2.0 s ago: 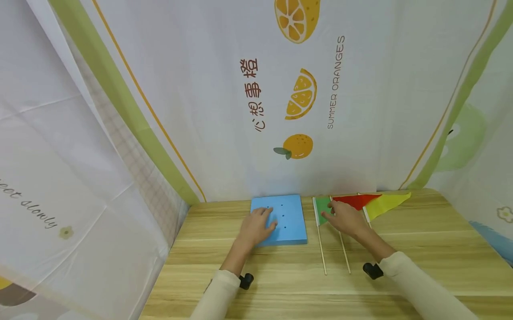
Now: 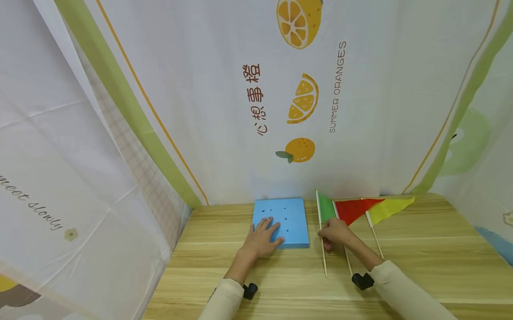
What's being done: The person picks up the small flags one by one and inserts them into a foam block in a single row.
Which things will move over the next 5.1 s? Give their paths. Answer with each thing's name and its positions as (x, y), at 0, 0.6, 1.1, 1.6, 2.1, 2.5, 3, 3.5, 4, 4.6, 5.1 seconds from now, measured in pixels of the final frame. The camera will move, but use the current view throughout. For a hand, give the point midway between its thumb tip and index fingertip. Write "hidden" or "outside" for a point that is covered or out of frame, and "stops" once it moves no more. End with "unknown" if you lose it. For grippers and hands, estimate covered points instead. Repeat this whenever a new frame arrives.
small green flag: (326, 208) (323, 197) (320, 181) (318, 167) (311, 159) (307, 155) (301, 153) (297, 152) (293, 154) (292, 160) (289, 164)
right hand: (319, 237) (315, 229) (311, 221) (307, 208) (301, 199) (297, 193) (290, 188) (286, 186) (283, 187) (282, 190) (280, 193)

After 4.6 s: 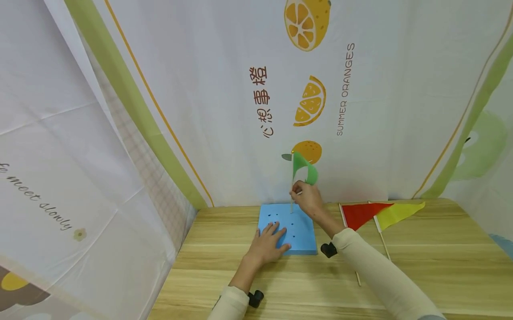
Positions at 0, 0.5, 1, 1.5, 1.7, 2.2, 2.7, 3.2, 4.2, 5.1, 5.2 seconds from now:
small green flag: (298, 163) (295, 167) (292, 167) (292, 167) (294, 178) stops
right hand: (288, 193) (286, 196) (285, 196) (289, 195) (293, 195) (308, 198) (325, 204) (339, 212) (347, 242) (352, 249) (352, 249)

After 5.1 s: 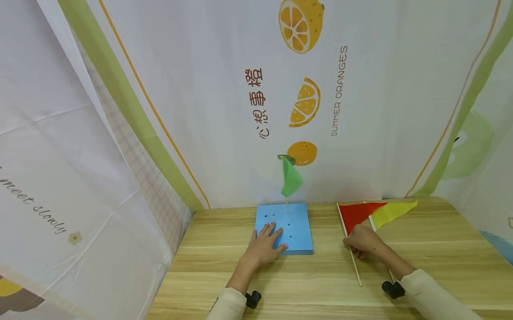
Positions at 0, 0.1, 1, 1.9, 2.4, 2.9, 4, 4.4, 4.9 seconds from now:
small red flag: (351, 215) (351, 215) (353, 217) (350, 204) (348, 197) (350, 185) (349, 166) (347, 161) (343, 155)
right hand: (348, 248) (347, 248) (348, 247) (342, 236) (340, 230) (338, 221) (334, 209) (330, 204) (324, 200)

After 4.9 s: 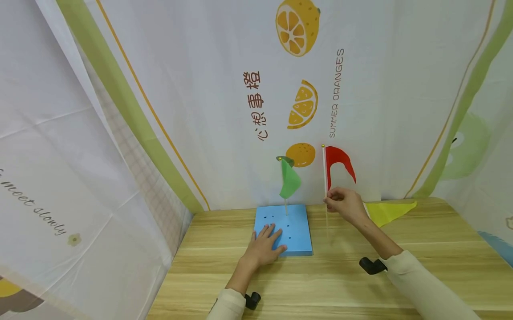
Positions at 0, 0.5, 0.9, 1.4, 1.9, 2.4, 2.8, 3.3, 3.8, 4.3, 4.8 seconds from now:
small red flag: (333, 156) (327, 153) (322, 153) (314, 152) (306, 156) (301, 159) (296, 163) (294, 165) (292, 168) (292, 172) (291, 178)
right hand: (323, 201) (317, 198) (313, 197) (305, 196) (297, 198) (292, 199) (287, 200) (284, 201) (282, 201) (281, 202) (281, 205)

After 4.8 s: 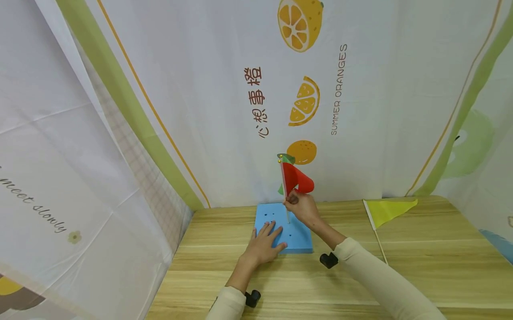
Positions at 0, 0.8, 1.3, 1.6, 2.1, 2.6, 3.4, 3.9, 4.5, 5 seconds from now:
right hand: (282, 203) (283, 205) (290, 205) (298, 206) (316, 204) (334, 204) (356, 207) (368, 211) (376, 219) (378, 230)

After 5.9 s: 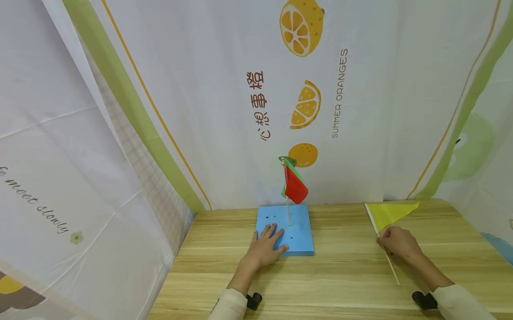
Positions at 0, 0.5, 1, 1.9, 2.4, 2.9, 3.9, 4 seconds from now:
small yellow flag: (383, 214) (382, 214) (388, 218) (377, 208) (374, 195) (372, 186) (368, 180) (368, 178)
right hand: (379, 244) (381, 246) (378, 247) (369, 235) (362, 227) (359, 220) (351, 212) (350, 212)

